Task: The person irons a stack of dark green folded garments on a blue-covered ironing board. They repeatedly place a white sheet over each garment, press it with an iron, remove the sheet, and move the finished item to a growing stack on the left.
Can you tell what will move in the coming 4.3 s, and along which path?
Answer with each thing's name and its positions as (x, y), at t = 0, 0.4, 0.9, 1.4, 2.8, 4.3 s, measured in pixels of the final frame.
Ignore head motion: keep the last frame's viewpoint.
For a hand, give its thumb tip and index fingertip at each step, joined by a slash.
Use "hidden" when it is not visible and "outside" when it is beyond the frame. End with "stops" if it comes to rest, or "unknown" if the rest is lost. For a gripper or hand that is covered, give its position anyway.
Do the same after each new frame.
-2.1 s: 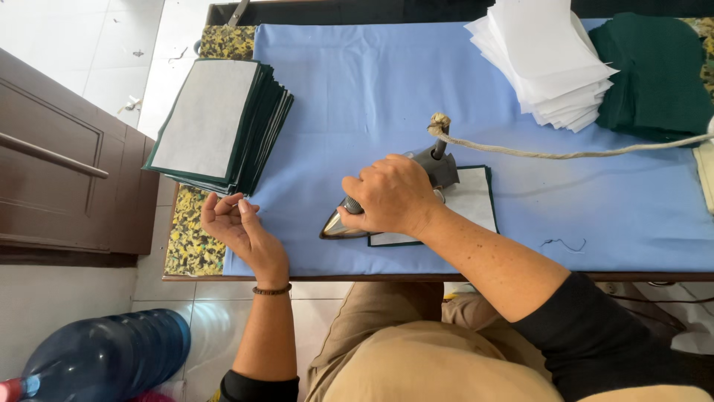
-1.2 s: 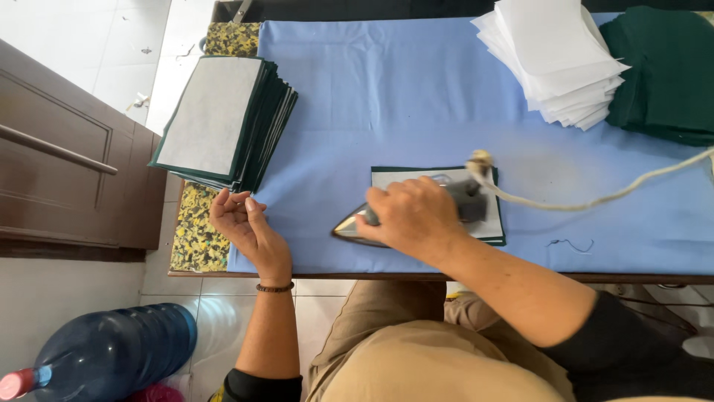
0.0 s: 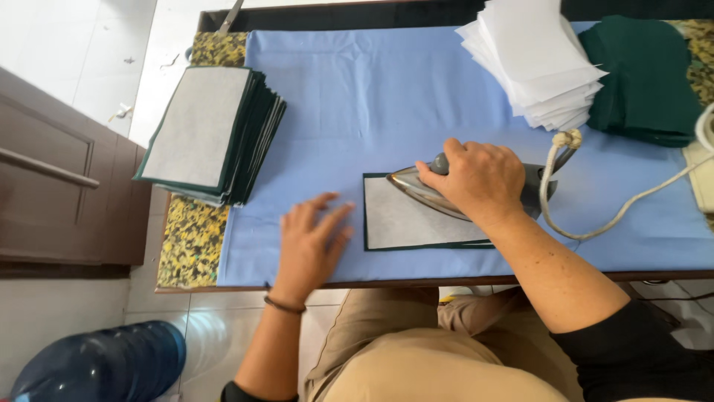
grey electric iron: (474, 188) (491, 172) (498, 221) (441, 214) (496, 224) (626, 210)
green panel with white backing: (422, 217) (422, 217) (422, 217) (422, 217) (457, 212) (430, 197)
green panel with white backing: hidden hidden hidden hidden (412, 180) (416, 229)
left hand: (349, 229)/(351, 207) (376, 239)/(376, 222) (374, 238)/(375, 223) (329, 236)/(295, 227) (392, 201)/(381, 190) (376, 169)/(373, 162)
right hand: (422, 169)/(460, 171) (433, 149)/(474, 149) (448, 213)/(481, 221) (387, 225)/(415, 219) (441, 244)/(474, 235) (477, 231)/(480, 235)

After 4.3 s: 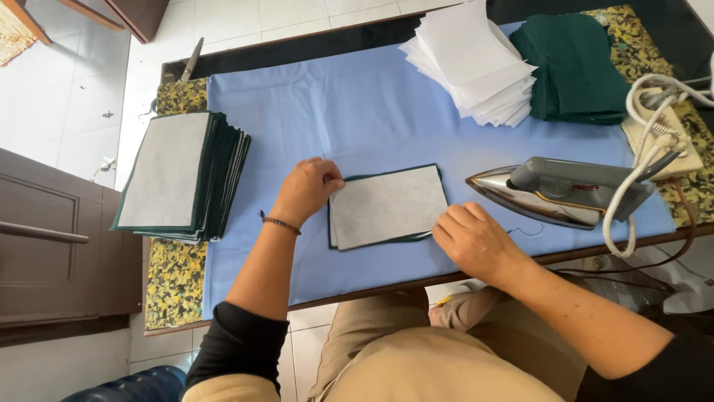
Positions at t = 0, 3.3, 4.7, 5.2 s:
green panel with white backing: (388, 207) (398, 236) stops
dark green fabric piece: hidden (592, 49) (399, 207) (398, 212)
left hand: (341, 187)/(337, 181) (346, 245)/(363, 266) (346, 231)/(351, 226) (345, 243)/(351, 233)
right hand: (440, 231)/(444, 234) (625, 36)/(610, 35) (442, 224)/(441, 225) (443, 235)/(442, 235)

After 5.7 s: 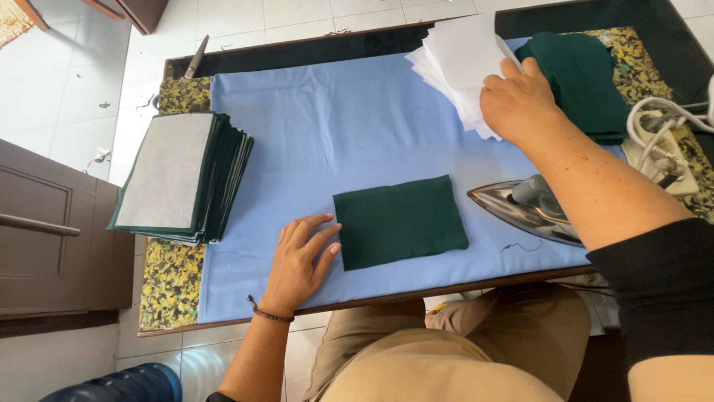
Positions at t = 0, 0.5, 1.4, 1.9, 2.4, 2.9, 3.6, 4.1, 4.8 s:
grey electric iron: (547, 210) (547, 210) (547, 210) (554, 207) (445, 212) (443, 209) (474, 200) (387, 222) (367, 242)
white interfacing sheet: (471, 58) (406, 201) (395, 222) (390, 231) stops
left hand: (338, 246)/(340, 228) (359, 224)/(322, 171) (357, 231)/(352, 218) (361, 238)/(354, 220) (359, 239)/(350, 221) (360, 239)/(351, 220) (360, 239)/(349, 221) (355, 241)/(327, 202) (324, 256)/(285, 239)
right hand: (506, 104)/(497, 117) (454, 182)/(455, 170) (439, 219)/(439, 203) (507, 187)/(550, 188) (402, 187)/(418, 174) (407, 192)/(422, 179) (438, 172)/(458, 164) (353, 206)/(368, 191) (332, 241)/(341, 223)

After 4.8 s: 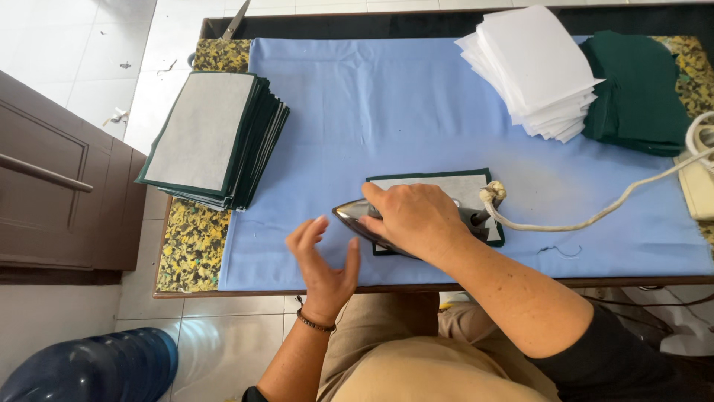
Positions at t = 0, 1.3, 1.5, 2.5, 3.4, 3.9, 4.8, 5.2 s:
grey electric iron: (413, 226) (408, 231) (420, 239) (430, 208) (448, 209) (457, 205) (502, 193) (521, 203)
left hand: (356, 238)/(321, 214) (274, 216)/(237, 207) (276, 219)/(245, 210) (384, 250)/(382, 243) (382, 250)/(382, 244) (387, 242)/(381, 231) (397, 235)/(382, 198) (394, 235)/(377, 199)
right hand: (367, 222)/(378, 205) (368, 258)/(376, 239) (368, 249)/(387, 226) (386, 198)/(406, 189) (402, 201)/(427, 187) (414, 187)/(443, 180) (463, 164)/(493, 158) (487, 172)/(519, 173)

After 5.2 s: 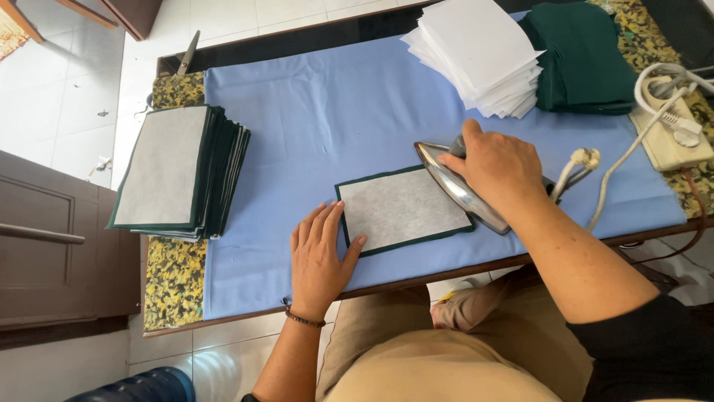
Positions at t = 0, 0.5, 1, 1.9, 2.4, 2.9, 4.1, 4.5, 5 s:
grey electric iron: (482, 184) (467, 199) (372, 180) (360, 189) (382, 239) (385, 198) (443, 206) (441, 207) (464, 213)
left hand: (365, 236)/(342, 204) (353, 232)/(328, 201) (344, 233)/(312, 205) (262, 235)/(229, 229) (273, 155)/(267, 143) (276, 156)/(278, 152) (346, 223)/(344, 206) stops
right hand: (443, 160)/(474, 155) (424, 176)/(457, 166) (323, 190)/(342, 164) (312, 191)/(338, 178) (337, 265)/(362, 254) (336, 195)/(364, 185) (398, 223)/(425, 213) (395, 218)/(423, 214) (421, 238)/(440, 222)

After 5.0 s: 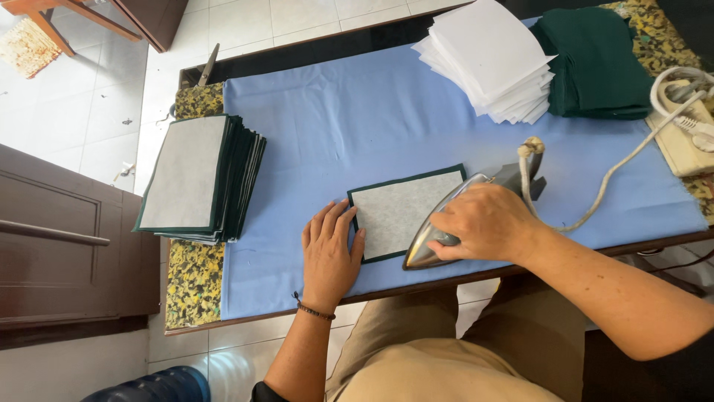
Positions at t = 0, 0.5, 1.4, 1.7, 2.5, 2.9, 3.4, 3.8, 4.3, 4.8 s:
grey electric iron: (474, 218) (491, 193) (555, 172) stops
dark green fabric piece: (594, 58) (594, 58) (594, 58) (594, 58) (585, 52) (585, 54) (610, 100) (508, 250) (508, 267) (427, 243)
left hand: (362, 229)/(355, 210) (363, 229)/(355, 209) (358, 232)/(346, 209) (353, 229)/(343, 217) (344, 243)/(335, 226) (347, 238)/(336, 224) (429, 187)/(425, 161) (498, 219)/(513, 211) (460, 245)/(480, 217) (360, 226)/(357, 229)
right hand: (431, 242)/(450, 226) (432, 176)/(466, 171) (590, 80)/(595, 79) (582, 92)/(586, 96) (590, 89)/(594, 82) (599, 80)/(601, 81) (610, 86)/(594, 92) (534, 196)/(522, 192) (536, 231)/(524, 236) (478, 208)/(474, 205)

